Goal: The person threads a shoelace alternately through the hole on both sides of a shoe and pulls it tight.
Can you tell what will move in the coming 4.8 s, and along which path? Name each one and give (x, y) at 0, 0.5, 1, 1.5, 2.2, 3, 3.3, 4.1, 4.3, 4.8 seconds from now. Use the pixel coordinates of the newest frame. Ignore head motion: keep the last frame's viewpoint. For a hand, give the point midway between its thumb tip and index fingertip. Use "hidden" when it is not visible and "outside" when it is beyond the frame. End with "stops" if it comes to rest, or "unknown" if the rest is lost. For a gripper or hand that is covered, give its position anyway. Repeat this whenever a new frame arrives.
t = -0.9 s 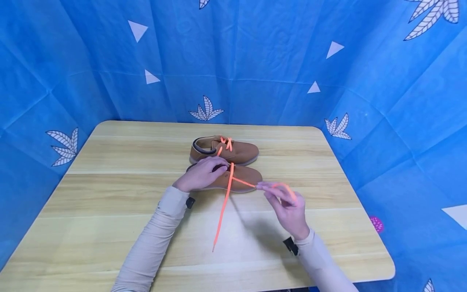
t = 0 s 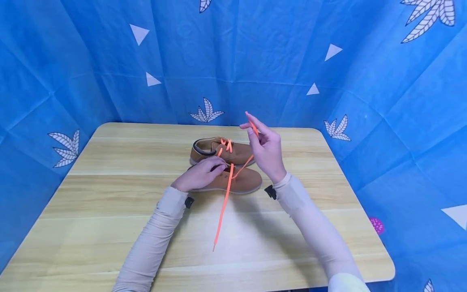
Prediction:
right hand: (243, 121) (228, 129) (223, 118) (223, 144) (227, 158) (229, 161) stops

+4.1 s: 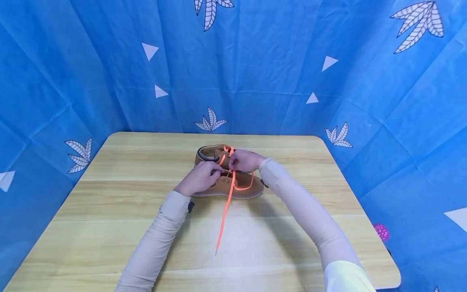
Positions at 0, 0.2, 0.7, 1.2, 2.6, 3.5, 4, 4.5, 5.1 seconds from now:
left hand: (220, 174) (222, 175) (229, 173) (224, 177) (214, 220) (206, 215) (202, 223) (208, 220) (232, 202)
right hand: (227, 169) (227, 169) (229, 167) (247, 186) (248, 187) (247, 187) (247, 187) (246, 183) (226, 210)

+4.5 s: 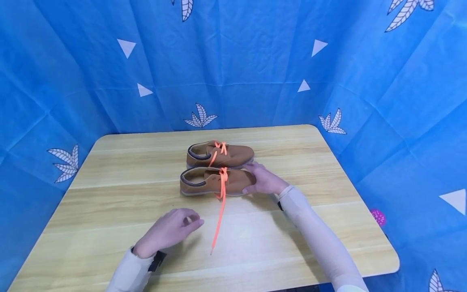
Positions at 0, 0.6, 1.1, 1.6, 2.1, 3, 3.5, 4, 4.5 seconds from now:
left hand: (200, 220) (224, 201) (210, 190) (199, 200) (189, 190) (211, 180) stops
right hand: (238, 179) (219, 208) (213, 206) (213, 206) (219, 206) (216, 221) (211, 209) (215, 195) (221, 189)

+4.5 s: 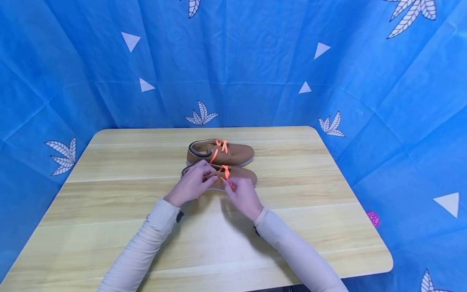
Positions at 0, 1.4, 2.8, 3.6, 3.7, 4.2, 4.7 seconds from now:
left hand: (214, 178) (209, 171) (214, 171) (201, 140) (196, 133) (180, 110) (180, 108)
right hand: (223, 187) (218, 180) (231, 172) (235, 179) stops

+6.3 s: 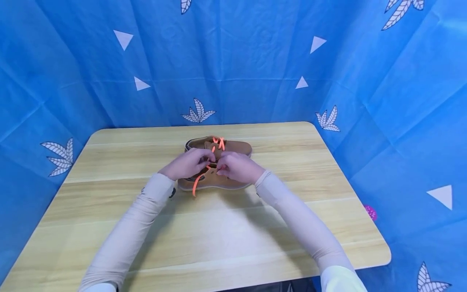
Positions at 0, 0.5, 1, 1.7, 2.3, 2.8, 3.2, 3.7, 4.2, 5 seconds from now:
left hand: (209, 164) (210, 170) (206, 174) (202, 168) (197, 168) (196, 160) (203, 140) (202, 137) (203, 162) (207, 165)
right hand: (215, 173) (217, 174) (215, 178) (217, 170) (228, 177) (228, 176) (226, 174) (203, 143) (202, 121) (208, 151)

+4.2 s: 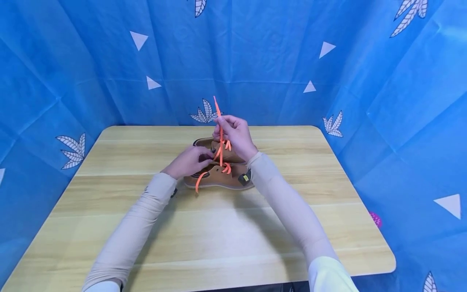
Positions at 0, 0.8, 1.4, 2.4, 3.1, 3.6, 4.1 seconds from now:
left hand: (210, 160) (215, 163) (214, 162) (214, 161) (217, 158) (217, 156) (209, 144)
right hand: (212, 119) (216, 149) (220, 170) (220, 168) (219, 168) (229, 164) (238, 176)

